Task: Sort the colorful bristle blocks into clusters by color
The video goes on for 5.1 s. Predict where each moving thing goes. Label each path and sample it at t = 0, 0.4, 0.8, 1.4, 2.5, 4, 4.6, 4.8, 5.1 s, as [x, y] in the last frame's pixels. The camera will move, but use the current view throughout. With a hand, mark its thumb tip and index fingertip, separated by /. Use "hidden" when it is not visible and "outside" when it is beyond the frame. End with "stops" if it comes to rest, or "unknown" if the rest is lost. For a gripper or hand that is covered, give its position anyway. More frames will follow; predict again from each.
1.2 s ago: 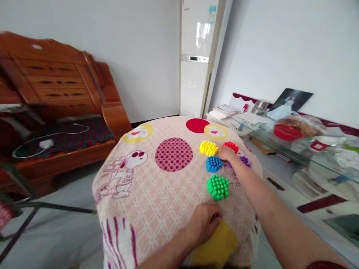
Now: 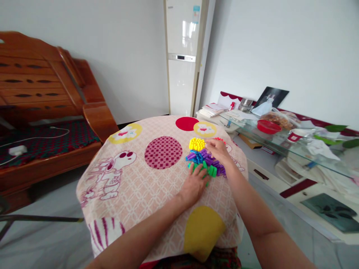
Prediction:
bunch of green blocks: [206, 170] [192, 178] [192, 178] [192, 178] hidden hidden hidden hidden hidden
bunch of blue blocks: [195, 157] [194, 157] [171, 165] [175, 161] hidden hidden hidden hidden hidden
bunch of purple blocks: [214, 161] [213, 161] [212, 172] [212, 172] hidden hidden hidden hidden hidden
bunch of red blocks: [219, 140] [219, 140] [219, 140] [210, 143] hidden hidden hidden hidden hidden
left hand: [205, 183]/[208, 180] [174, 168]/[173, 157] [167, 152]/[168, 150] [165, 152]/[164, 149] stops
right hand: [207, 145]/[204, 143] [215, 155]/[216, 154] [173, 148]/[170, 141] [208, 138]/[209, 139] [179, 150]/[176, 147] [223, 147]/[222, 145] [224, 141]/[224, 142] [211, 142]/[210, 139] [222, 141]/[221, 142]

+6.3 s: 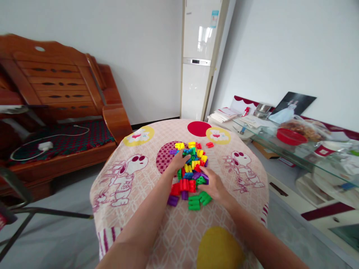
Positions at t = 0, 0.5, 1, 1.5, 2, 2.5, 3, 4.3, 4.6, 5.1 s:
yellow block: hidden hidden hidden hidden hidden hidden hidden [177, 141] [177, 141] [186, 142]
left hand: [189, 155]/[189, 150] [190, 167]/[189, 153] [177, 185]/[179, 169] [186, 148]/[188, 140] [173, 152]/[175, 150] [166, 151]/[169, 149] [166, 150]/[169, 145] [164, 149]/[166, 145] [167, 142]/[166, 138] [187, 147]/[189, 146]
right hand: [198, 186]/[197, 166] [205, 159]/[203, 153] [197, 146]/[196, 142] [188, 169]/[183, 164] [195, 170]/[192, 161] [199, 137]/[200, 134] [187, 151]/[183, 153] [201, 147]/[199, 149] stops

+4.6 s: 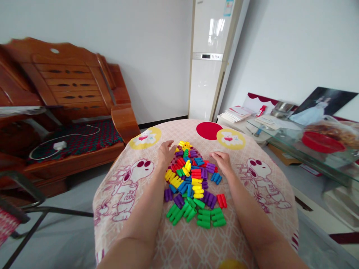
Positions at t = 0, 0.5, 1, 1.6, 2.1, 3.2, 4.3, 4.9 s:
yellow block: hidden [203, 151] [206, 155] [218, 158] [244, 151] [247, 153] stops
yellow block: hidden hidden [198, 168] [198, 168] [198, 168] [206, 158] [236, 159] [234, 157]
yellow block: [186, 145] [195, 146] [186, 148] [175, 149] stops
left hand: [174, 146]/[173, 141] [196, 152]/[198, 150] [180, 147]/[182, 144] [172, 153]/[172, 150] stops
right hand: [212, 154]/[209, 155] [211, 155]/[208, 156] [206, 157]/[204, 155] [219, 158]/[217, 156] [246, 152]/[245, 153] [203, 158]/[207, 164] [241, 164]/[241, 166] [237, 157]/[238, 163]

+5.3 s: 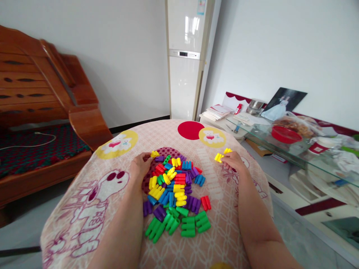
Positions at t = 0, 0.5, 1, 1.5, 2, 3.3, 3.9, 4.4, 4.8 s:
yellow block: [219, 158] [226, 153] [226, 153] [226, 154] [226, 154] hidden hidden hidden hidden
yellow block: [154, 155] [154, 154] [155, 155] [168, 150] [184, 157] hidden [222, 154] [218, 158] [218, 156]
left hand: [151, 158]/[152, 155] [151, 158]/[152, 155] [154, 158]/[154, 150] [167, 154]/[166, 151] [184, 163]/[186, 152] [159, 155]/[159, 151] [158, 155]/[160, 152] [177, 163]/[180, 158] [177, 163]/[178, 159]
right hand: [222, 161]/[223, 163] [229, 155]/[230, 156] [222, 150]/[224, 154] [200, 155]/[201, 159] [188, 157]/[190, 159] unknown

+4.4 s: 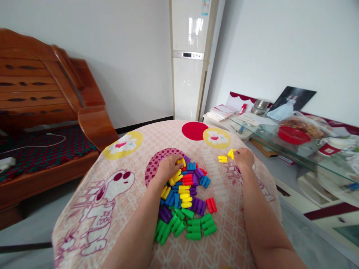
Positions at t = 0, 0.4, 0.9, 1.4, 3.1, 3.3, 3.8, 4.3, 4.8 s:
yellow block: [223, 159] [223, 157] [230, 155] [228, 156] [231, 155] [231, 155] [231, 155] hidden hidden
yellow block: [181, 162] [181, 161] [180, 162] [182, 159] [238, 157] [235, 157] [237, 157] hidden hidden
yellow block: [178, 176] [178, 176] [178, 176] [178, 176] [178, 176] [178, 176] [178, 175] [234, 153] [241, 161]
left hand: [182, 164]/[184, 159] [181, 164]/[183, 159] [181, 165]/[182, 160] [183, 162]/[183, 157] [168, 155]/[169, 155] [166, 154]/[166, 154] stops
right hand: [235, 152]/[235, 155] [222, 160]/[224, 157] [233, 157]/[233, 158] [225, 152]/[225, 153] [243, 151]/[240, 155] [238, 148]/[236, 149] [178, 178]/[173, 174] [240, 152]/[235, 146] [246, 160]/[243, 162]

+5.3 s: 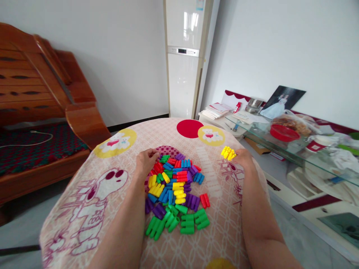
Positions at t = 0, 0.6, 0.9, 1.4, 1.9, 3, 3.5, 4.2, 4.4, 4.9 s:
yellow block: [178, 186] [178, 186] [176, 188] [175, 175] [205, 158] [224, 155] hidden hidden hidden hidden
yellow block: [180, 200] [180, 200] [180, 200] [181, 200] [181, 181] stops
yellow block: [157, 191] [157, 191] [157, 191] [157, 191] [157, 191] [157, 191] [155, 190] [162, 176] [185, 154] [225, 153]

